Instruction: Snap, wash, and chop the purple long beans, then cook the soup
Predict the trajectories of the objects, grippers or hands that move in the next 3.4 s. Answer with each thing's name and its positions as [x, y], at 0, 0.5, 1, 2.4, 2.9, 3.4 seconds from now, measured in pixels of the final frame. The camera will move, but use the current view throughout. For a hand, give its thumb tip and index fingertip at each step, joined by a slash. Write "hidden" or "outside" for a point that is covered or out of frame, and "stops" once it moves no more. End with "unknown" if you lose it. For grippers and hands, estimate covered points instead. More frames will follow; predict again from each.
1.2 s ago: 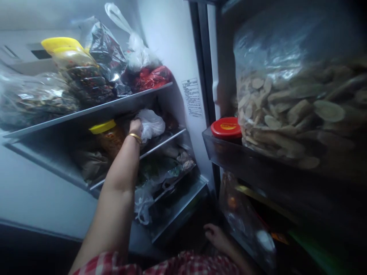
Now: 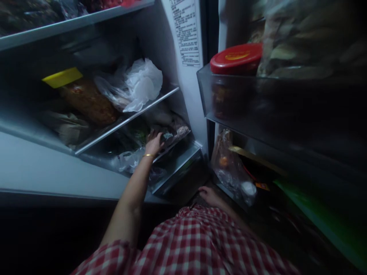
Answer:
left hand: [163, 142]/[163, 134] [164, 133]/[165, 129] [160, 123]/[158, 109] [131, 139]/[132, 133] unknown
right hand: [201, 193]/[197, 191] [200, 195]/[196, 193] [203, 193]/[200, 191] [207, 200]/[203, 199] [201, 204]/[197, 203] [196, 204]/[192, 203]

